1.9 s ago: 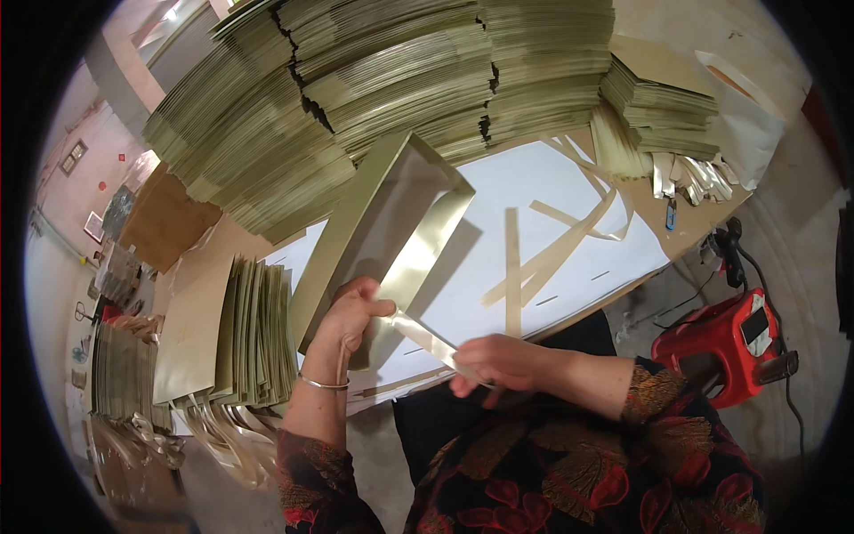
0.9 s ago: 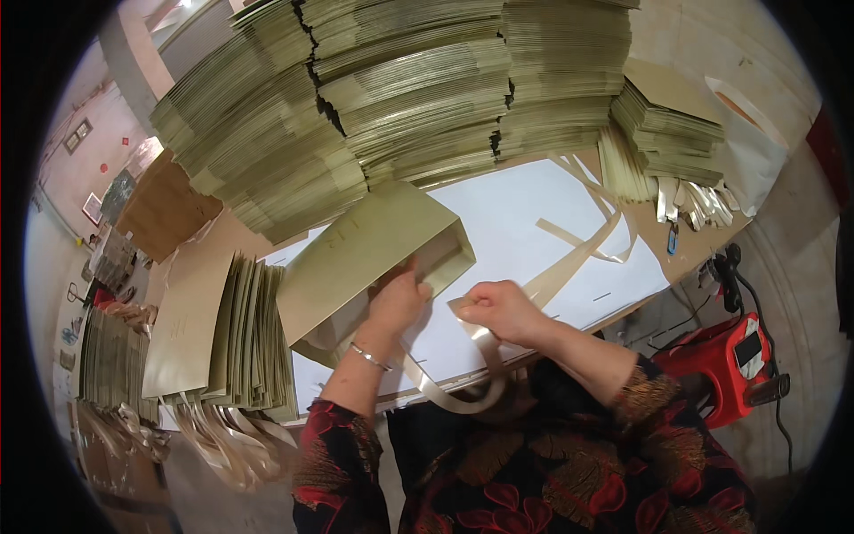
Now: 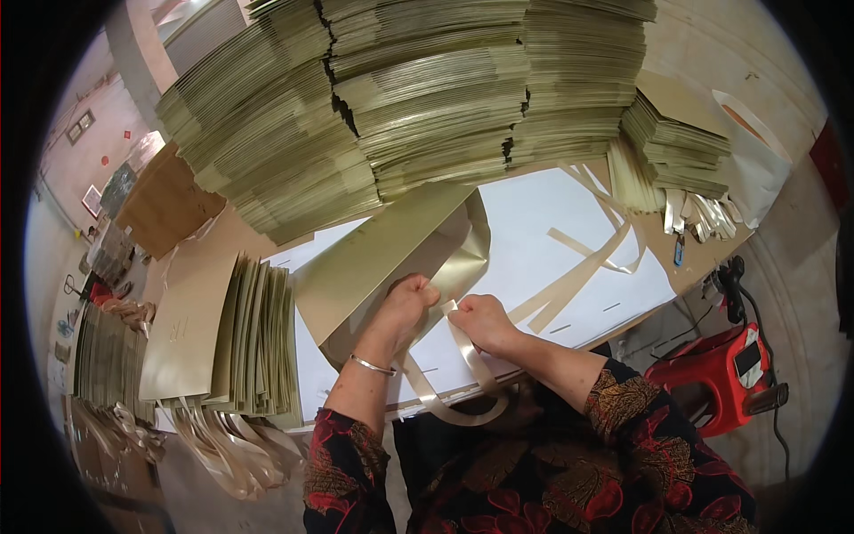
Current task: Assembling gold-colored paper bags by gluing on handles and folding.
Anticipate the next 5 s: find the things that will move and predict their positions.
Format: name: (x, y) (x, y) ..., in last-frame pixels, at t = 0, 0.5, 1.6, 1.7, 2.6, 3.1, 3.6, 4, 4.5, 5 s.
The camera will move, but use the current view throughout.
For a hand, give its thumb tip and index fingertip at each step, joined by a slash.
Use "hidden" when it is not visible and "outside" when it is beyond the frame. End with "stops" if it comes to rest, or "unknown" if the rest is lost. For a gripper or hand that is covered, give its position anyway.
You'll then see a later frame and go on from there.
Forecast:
black and red glue gun: (730, 286) (730, 286) (730, 286) (730, 286) (730, 286) (730, 286) (730, 286) (728, 284) (677, 271) (517, 309)
left hand: (438, 292)/(435, 297) (439, 293)/(435, 296) (386, 347)/(376, 328) (387, 348)/(376, 328) (366, 360)/(369, 352) (377, 371)/(377, 363) (446, 321)/(444, 312) (464, 331)/(450, 311) (456, 327)/(441, 298) (431, 322)/(445, 310)
right hand: (452, 315)/(459, 325) (445, 315)/(455, 326) (461, 289)/(455, 273) (462, 289)/(455, 272) (491, 315)/(496, 313) (481, 314)/(483, 313) (595, 272)/(596, 260) (719, 299)/(719, 301) (675, 331)/(666, 284) (527, 360)/(516, 328)

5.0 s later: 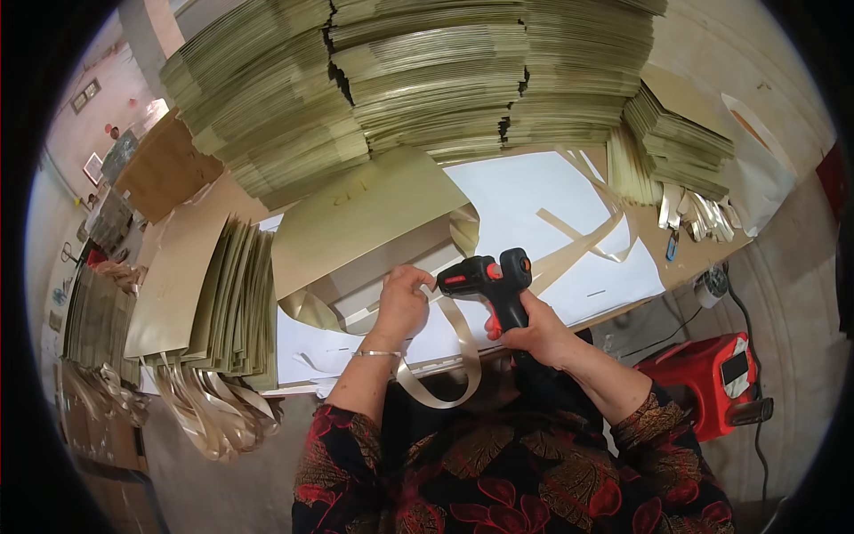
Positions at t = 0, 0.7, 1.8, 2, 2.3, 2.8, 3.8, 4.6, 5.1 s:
black and red glue gun: (498, 284) (501, 288) (445, 307) (451, 305) (399, 292) (455, 277) (733, 266) (721, 288) (721, 288)
left hand: (413, 294)/(427, 282) (406, 300)/(415, 285) (373, 358)/(377, 348) (375, 359)/(378, 349) (376, 360)/(379, 350) (377, 359)/(381, 350) (345, 297)/(346, 290) (473, 283)/(463, 242) (373, 338)/(351, 288)
right hand: (504, 338)/(496, 304) (511, 342)/(502, 308) (464, 358)/(453, 328) (470, 361)/(455, 330) (411, 344)/(404, 318) (468, 330)/(465, 282) (718, 289)/(740, 268) (465, 243)/(474, 239) (478, 244)/(482, 243)

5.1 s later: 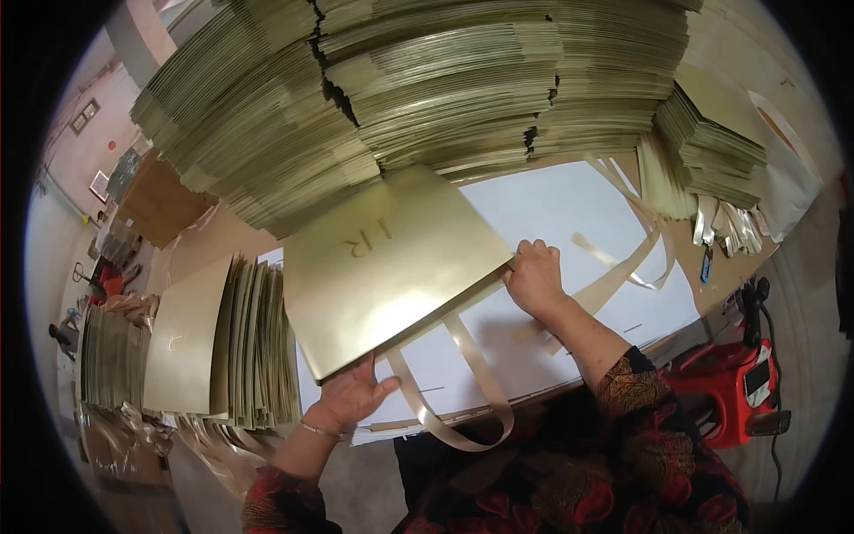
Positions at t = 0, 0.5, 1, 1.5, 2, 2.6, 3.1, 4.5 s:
gold paper bag: (391, 267) (391, 270) (395, 279) (279, 301) (382, 253) (419, 285) (423, 281) (394, 268)
gold ribbon handle: (483, 447) (477, 448) (464, 438) (415, 343) (344, 174) (385, 225) (385, 216) (364, 210)
gold ribbon handle: (611, 276) (611, 276) (604, 277) (624, 283) (555, 394) (546, 413) (540, 410) (589, 427)
left hand: (401, 384)/(374, 330) (429, 357)/(405, 321) (386, 246)/(396, 244) (319, 387)/(318, 364) (413, 337)/(386, 326) (434, 348)/(426, 339) (441, 337)/(437, 330) (399, 344)/(389, 331)
right hand: (507, 271)/(511, 269) (502, 271)/(507, 267) (545, 321)/(540, 303) (534, 297)/(535, 285) (492, 364)/(492, 359) (455, 384)/(449, 386) (454, 379)/(447, 382) (733, 474)/(730, 461)

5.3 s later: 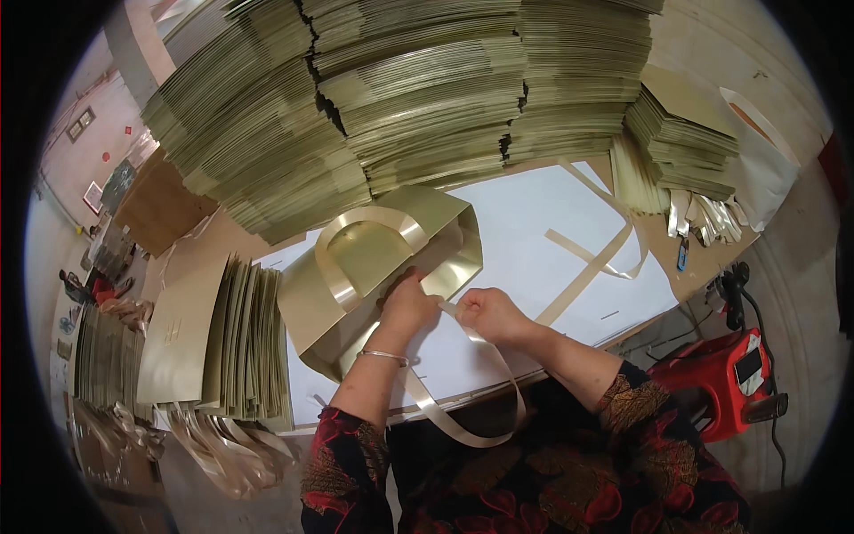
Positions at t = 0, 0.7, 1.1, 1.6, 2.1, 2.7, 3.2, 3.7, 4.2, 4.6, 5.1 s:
gold paper bag: (378, 274) (378, 269) (378, 268) (375, 272) (384, 277) (398, 274) (407, 267) (408, 271) (389, 276) (388, 276) (394, 272)
gold ribbon handle: (350, 216) (353, 211) (354, 211) (352, 218) (371, 223) (391, 211) (417, 196) (422, 199) (403, 192) stops
gold ribbon handle: (487, 442) (482, 428) (482, 425) (481, 430) (478, 429) (480, 437) (496, 419) (492, 423) (466, 431) (469, 440) (468, 430)
left hand: (439, 296)/(422, 276) (431, 293)/(430, 292) (431, 293)/(426, 291) (426, 302)/(418, 288) (388, 354)/(369, 333) (403, 397)/(405, 389) (487, 333)/(473, 300) (488, 335)/(483, 316) (463, 322)/(454, 307) (461, 324)/(454, 301) (463, 334)/(460, 315)
right hand: (461, 314)/(461, 319) (441, 312)/(445, 319) (442, 313)/(448, 323) (427, 307)/(428, 290) (450, 299)/(449, 271) (490, 326)/(491, 321) (502, 269)/(492, 268) (518, 303)/(499, 294) (486, 347)/(482, 330) (474, 357)/(468, 342) (730, 269)/(746, 267)

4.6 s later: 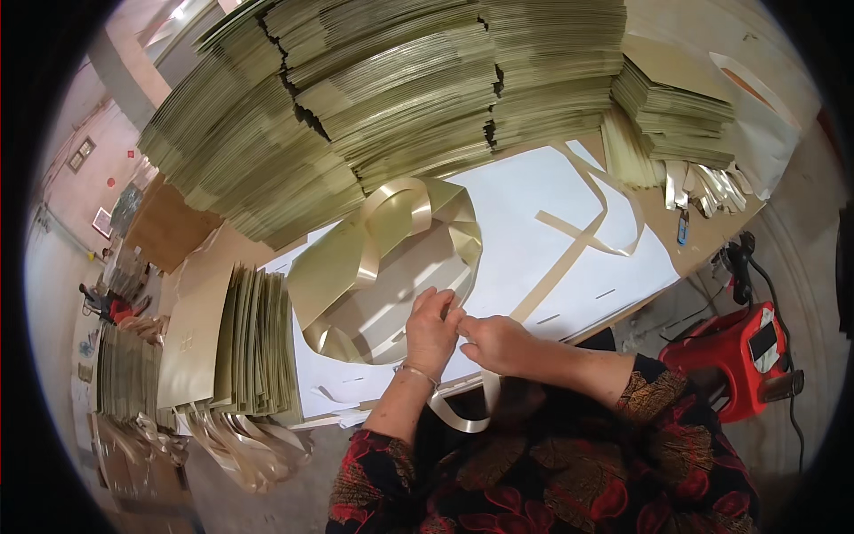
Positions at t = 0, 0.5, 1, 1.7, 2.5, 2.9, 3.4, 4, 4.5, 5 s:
black and red glue gun: (739, 264) (739, 264) (754, 253) (507, 302) (478, 328) (473, 331) (468, 333) (412, 327) (454, 305) (432, 317)
left hand: (457, 312)/(449, 290) (460, 321)/(456, 302) (448, 299)/(445, 288) (441, 290)/(442, 291) (405, 381)/(410, 364) (406, 383)/(408, 368) stops
right hand: (470, 344)/(463, 328) (735, 240)/(752, 237) (741, 263)/(741, 251) (515, 350)/(509, 323) (496, 376)/(486, 354) (494, 380)/(485, 361) (491, 381)/(480, 360) (433, 372)/(430, 353) (499, 333)/(481, 286) (479, 354)/(460, 306)

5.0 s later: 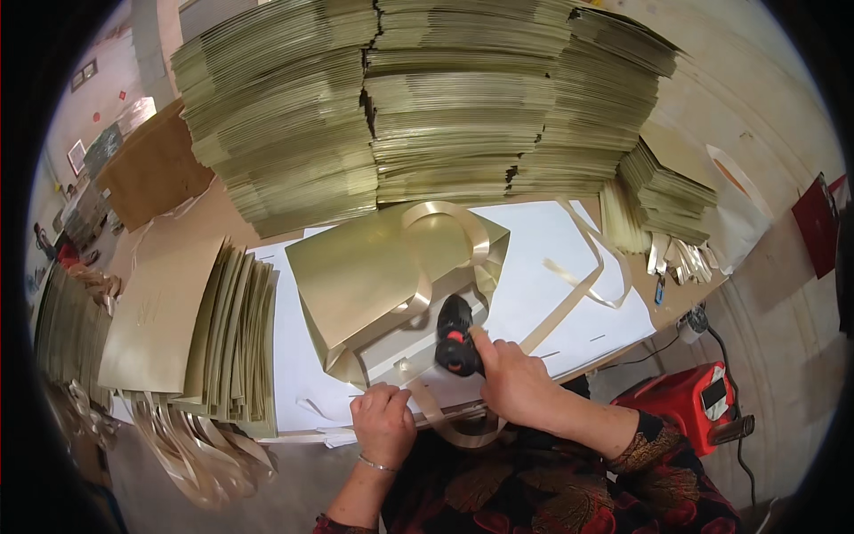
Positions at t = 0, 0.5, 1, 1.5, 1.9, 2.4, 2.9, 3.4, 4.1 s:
gold paper bag: (394, 287) (393, 289) (390, 277) (387, 275) (384, 271) (387, 273) (373, 278) (372, 277) (370, 297)
gold ribbon handle: (432, 208) (437, 208) (421, 208) (415, 209) (435, 222) (462, 233) (453, 248) (451, 292) (474, 430)
gold ribbon handle: (471, 441) (474, 441) (462, 444) (458, 444) (438, 446) (443, 461) (451, 454) (461, 449) (471, 444)
black and red glue gun: (456, 339) (509, 325) (694, 298) (701, 321) (699, 317) (699, 317) (699, 317) hidden hidden
left hand: (402, 405)/(409, 396) (402, 401)/(408, 392) (364, 352)/(360, 348) (354, 345)/(346, 332) (395, 331)/(403, 311) (427, 356)/(417, 324) (474, 289)/(464, 272) (363, 350)/(351, 338) (282, 314)/(297, 319)
right hand: (490, 380)/(479, 332) (508, 369)/(502, 344) (682, 335)/(680, 310) (697, 322)/(703, 321) (492, 325)/(502, 300) (484, 307)/(486, 305) (479, 302)/(482, 304) (483, 305)/(482, 296) (460, 264)/(457, 277)

